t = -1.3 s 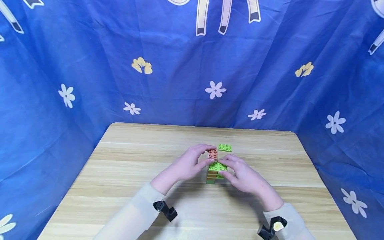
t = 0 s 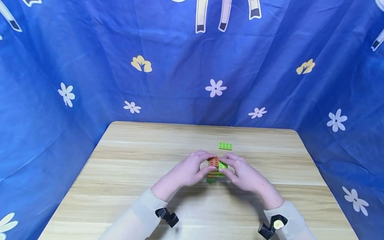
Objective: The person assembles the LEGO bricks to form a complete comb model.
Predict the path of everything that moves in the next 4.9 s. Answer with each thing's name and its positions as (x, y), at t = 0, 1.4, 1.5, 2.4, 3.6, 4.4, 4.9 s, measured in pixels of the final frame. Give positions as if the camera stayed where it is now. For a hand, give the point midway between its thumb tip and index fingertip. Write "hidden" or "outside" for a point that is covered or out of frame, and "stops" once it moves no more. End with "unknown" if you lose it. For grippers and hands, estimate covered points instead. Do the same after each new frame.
right hand: (207, 165) (207, 165) (207, 164) (207, 165) (224, 153) (223, 150) (220, 147)

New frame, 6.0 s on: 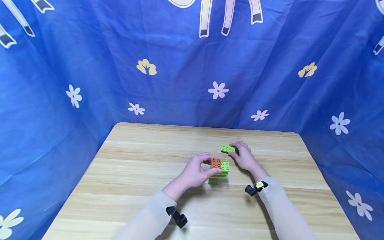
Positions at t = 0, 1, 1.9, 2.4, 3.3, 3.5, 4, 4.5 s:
lime green flat LEGO plate: (229, 149) (231, 149) (225, 157) (222, 161) stops
right hand: (220, 149) (223, 149) (216, 157) (213, 162) stops

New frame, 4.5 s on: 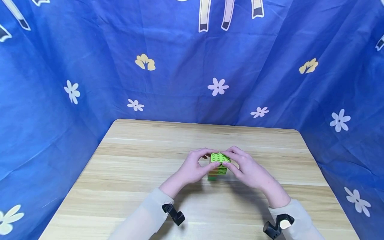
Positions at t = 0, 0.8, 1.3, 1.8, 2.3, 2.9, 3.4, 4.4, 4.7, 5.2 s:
lime green flat LEGO plate: (220, 158) (220, 158) (221, 158) (220, 158) (221, 159) (221, 158) (221, 155) (220, 151) (219, 150) (219, 147)
left hand: (210, 159) (211, 159) (210, 160) (210, 159) (210, 159) (210, 160) (209, 156) (205, 154) stops
right hand: (210, 159) (210, 159) (210, 160) (210, 160) (210, 159) (211, 159) (211, 156) (211, 151) (211, 150) (214, 152)

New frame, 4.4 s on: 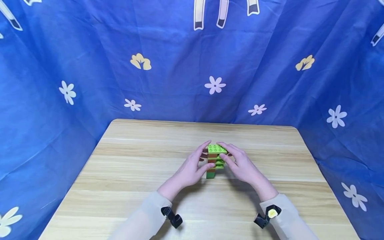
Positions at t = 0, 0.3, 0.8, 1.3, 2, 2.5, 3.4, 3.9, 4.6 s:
orange square LEGO brick: (212, 155) (212, 154) (212, 152) (212, 150) (212, 146) (211, 145) (210, 143) (208, 145) (208, 146)
lime green flat LEGO plate: (217, 149) (217, 148) (217, 146) (217, 144) (217, 140) (215, 140) (214, 139) (212, 142) (211, 142)
left hand: (203, 153) (202, 153) (202, 151) (202, 149) (202, 146) (200, 145) (199, 145) stops

